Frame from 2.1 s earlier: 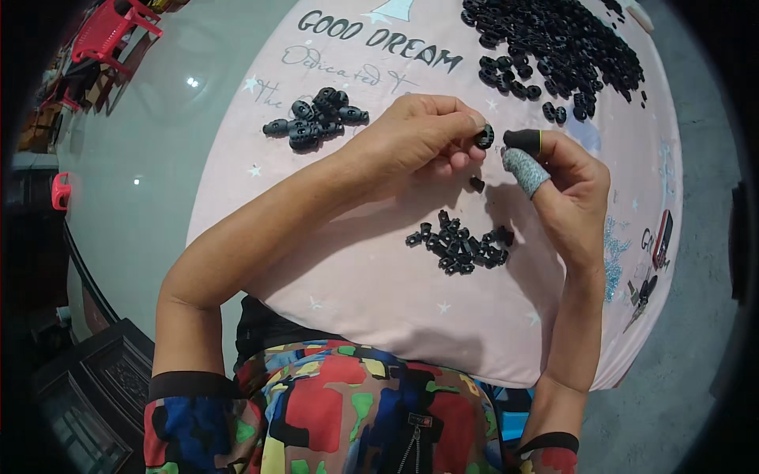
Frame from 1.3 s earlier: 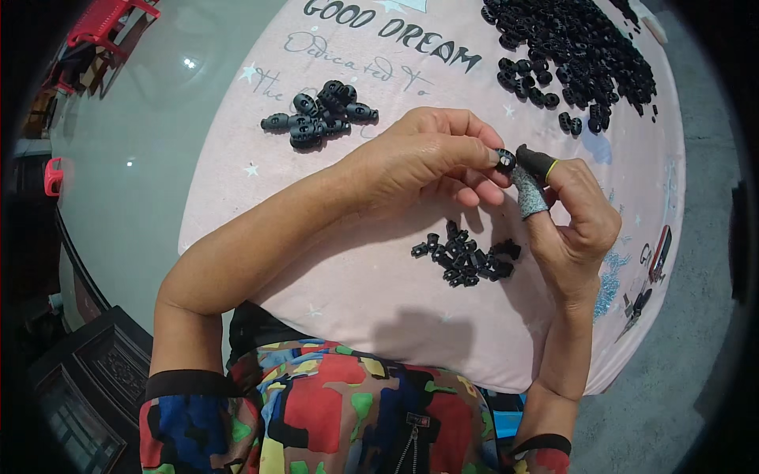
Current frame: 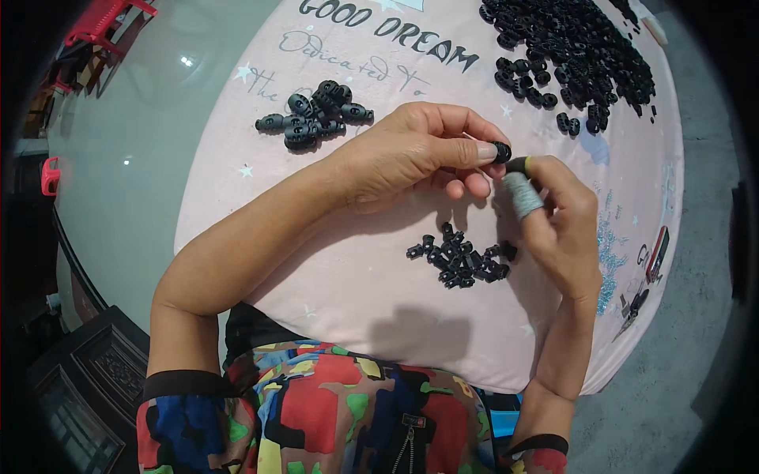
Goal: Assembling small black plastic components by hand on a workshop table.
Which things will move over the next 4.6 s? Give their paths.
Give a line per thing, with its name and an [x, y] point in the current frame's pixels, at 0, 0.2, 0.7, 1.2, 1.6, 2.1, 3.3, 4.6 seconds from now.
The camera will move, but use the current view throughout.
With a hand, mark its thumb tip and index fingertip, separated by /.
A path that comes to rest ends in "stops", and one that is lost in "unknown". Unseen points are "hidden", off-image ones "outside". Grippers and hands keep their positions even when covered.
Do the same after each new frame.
black oval cord lock shell: [500, 153] [500, 157] [503, 164] [503, 167] [501, 173] [499, 179] [514, 166] [518, 170]
small black plunger insert: hidden [517, 163] [521, 164] [515, 165] [512, 171] [508, 179] hidden hidden
left hand: [493, 149]/[503, 148] [494, 153]/[505, 152] [495, 163]/[505, 160] [499, 167]/[506, 163] [502, 174]/[507, 169] [498, 185]/[505, 182] [506, 165]/[512, 162] [506, 164]/[515, 183]
right hand: [519, 187]/[516, 171] [528, 174]/[517, 157] [528, 177]/[529, 149] [528, 177]/[525, 152] [524, 179]/[524, 160] [520, 189]/[520, 174] [526, 201]/[528, 158] [528, 193]/[535, 145]

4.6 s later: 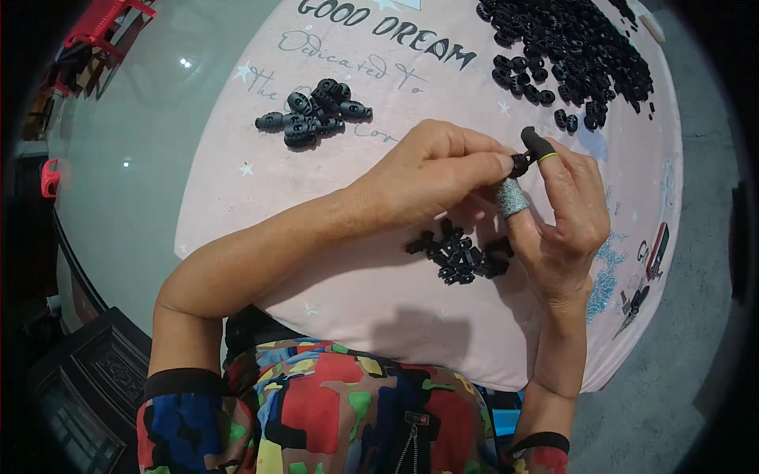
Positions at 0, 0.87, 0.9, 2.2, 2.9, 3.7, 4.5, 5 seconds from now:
black oval cord lock shell: [518, 165] [511, 166] [513, 164] hidden [317, 158] stops
bunch of small black plunger inserts: [460, 255] [460, 255] [460, 255] [463, 249] [481, 253] [471, 237] stops
handful of black cord lock shells: [562, 47] [562, 47] [562, 47] [562, 47] [562, 47] hidden [589, 100] [596, 112]
left hand: [507, 158]/[515, 178] [507, 158]/[505, 195] [510, 156]/[507, 195] [324, 150]/[327, 102] [467, 268]/[493, 185] [586, 78]/[576, 57] [615, 94]/[619, 77] [609, 100]/[618, 91]
right hand: [529, 188]/[535, 139] [516, 180]/[524, 142] [518, 179]/[527, 141] [509, 260]/[512, 229] [520, 218]/[515, 204] [558, 161]/[557, 133] [556, 167]/[552, 148] [588, 176]/[578, 154]

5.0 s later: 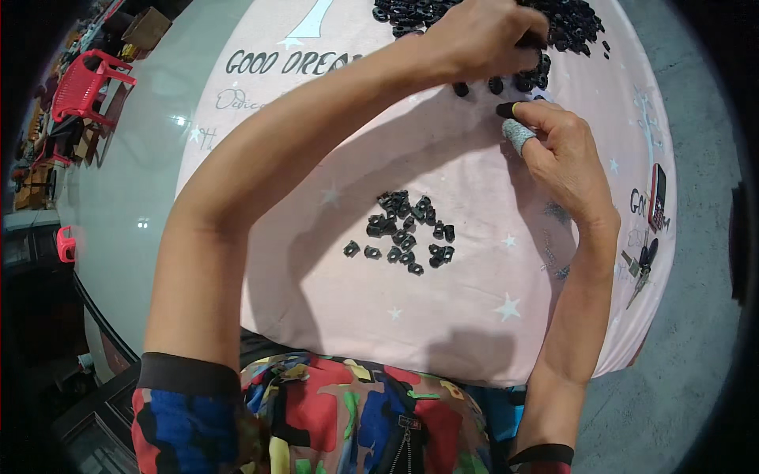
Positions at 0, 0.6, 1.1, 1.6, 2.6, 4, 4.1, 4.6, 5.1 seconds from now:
handful of black cord lock shells: [522, 65] [441, 115] [416, 117] [425, 105] [462, 85] [418, 79] stops
left hand: [531, 47]/[539, 34] [459, 81]/[456, 72] [407, 66]/[407, 56] [411, 141]/[418, 88] [433, 98]/[457, 76] [419, 158]/[441, 130] [415, 147]/[435, 118] [428, 145]/[450, 124] [409, 132]/[425, 109]
right hand: [529, 135]/[514, 115] [531, 151]/[530, 137] [492, 152]/[490, 140] [489, 145]/[478, 123] [521, 124]/[503, 98] [491, 132]/[476, 110] [497, 132]/[480, 109] [482, 132]/[464, 108] [487, 164]/[486, 151]

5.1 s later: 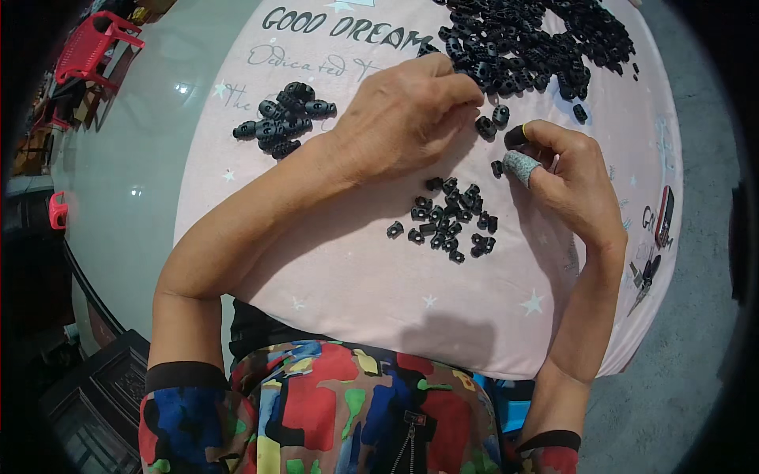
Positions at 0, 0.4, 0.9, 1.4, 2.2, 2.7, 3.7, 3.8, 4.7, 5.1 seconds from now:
black oval cord lock shell: hidden hidden hidden hidden hidden [448, 132] [464, 141] [467, 140] [475, 141] [480, 144]
black oval cord lock shell: hidden hidden hidden hidden [446, 104] [466, 116] stops
left hand: [463, 117]/[482, 98] [447, 140]/[461, 125] [466, 192]/[487, 176] [443, 126]/[449, 114] [441, 117]/[444, 101] [439, 136]/[447, 119] [460, 153]/[462, 135] [469, 156]/[474, 135] [460, 127]/[475, 132] [459, 132]/[476, 141]
right hand: [531, 162]/[530, 150] [536, 169]/[534, 162] [582, 165]/[578, 164] [589, 175]/[583, 170] [524, 171]/[521, 158] [561, 178]/[552, 165] [570, 182]/[567, 171] [570, 181]/[565, 166] [508, 150]/[505, 126] [511, 154]/[504, 121]

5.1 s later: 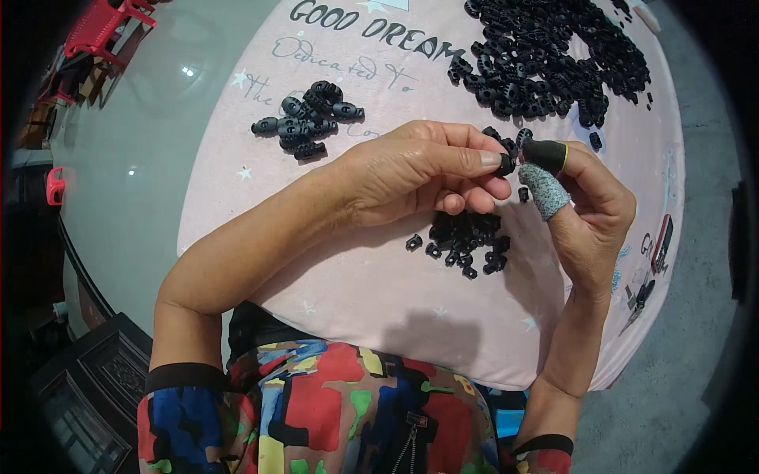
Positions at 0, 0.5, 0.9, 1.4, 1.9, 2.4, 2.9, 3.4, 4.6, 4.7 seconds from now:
small black plunger insert: [524, 194] [524, 194] [524, 194] [523, 184] [522, 173] [521, 163] [520, 171] [515, 172] hidden hidden
left hand: [487, 151]/[501, 160] [491, 151]/[501, 158] [488, 147]/[502, 158] [493, 150]/[502, 160] [496, 159]/[508, 166] [501, 168]/[511, 170] [503, 174]/[509, 172] [496, 178]/[504, 172] [502, 170]/[508, 162] [505, 169]/[509, 162]
right hand: [532, 176]/[530, 146] [540, 181]/[526, 147] [543, 181]/[530, 144] [535, 206]/[534, 186] [533, 187]/[530, 173] [532, 170]/[526, 148] [533, 178]/[526, 153] [530, 183]/[520, 160] [523, 181]/[521, 153] [527, 178]/[529, 147]

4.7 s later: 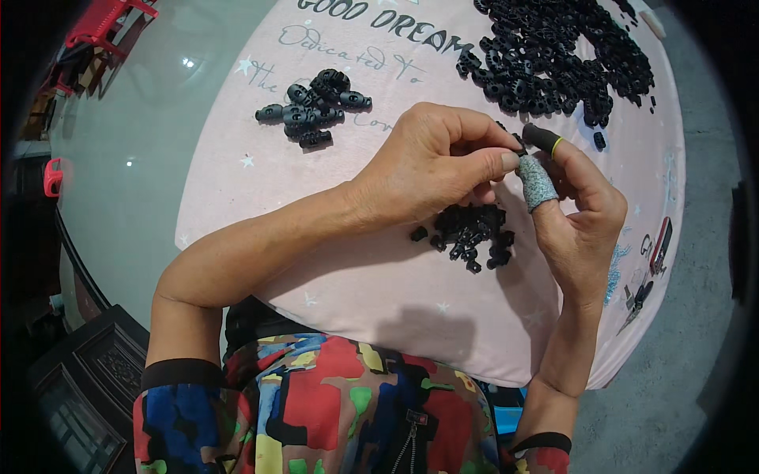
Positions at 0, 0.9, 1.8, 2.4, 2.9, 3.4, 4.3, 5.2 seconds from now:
black oval cord lock shell: [519, 152] [514, 151] [518, 153] [514, 158] [516, 153] [458, 111] [343, 127] [343, 127]
left hand: [512, 163]/[515, 156] [511, 150]/[513, 155] [515, 137]/[528, 149] [505, 162]/[516, 170] [515, 154]/[515, 177] [452, 114]/[439, 100] [487, 141]/[507, 123] [517, 127]/[520, 139]
right hand: [533, 172]/[537, 142] [518, 183]/[523, 142] [520, 177]/[529, 126] [521, 176]/[525, 133] [522, 171]/[523, 131] [547, 163]/[550, 157] [598, 200]/[593, 185] [557, 156]/[549, 135]

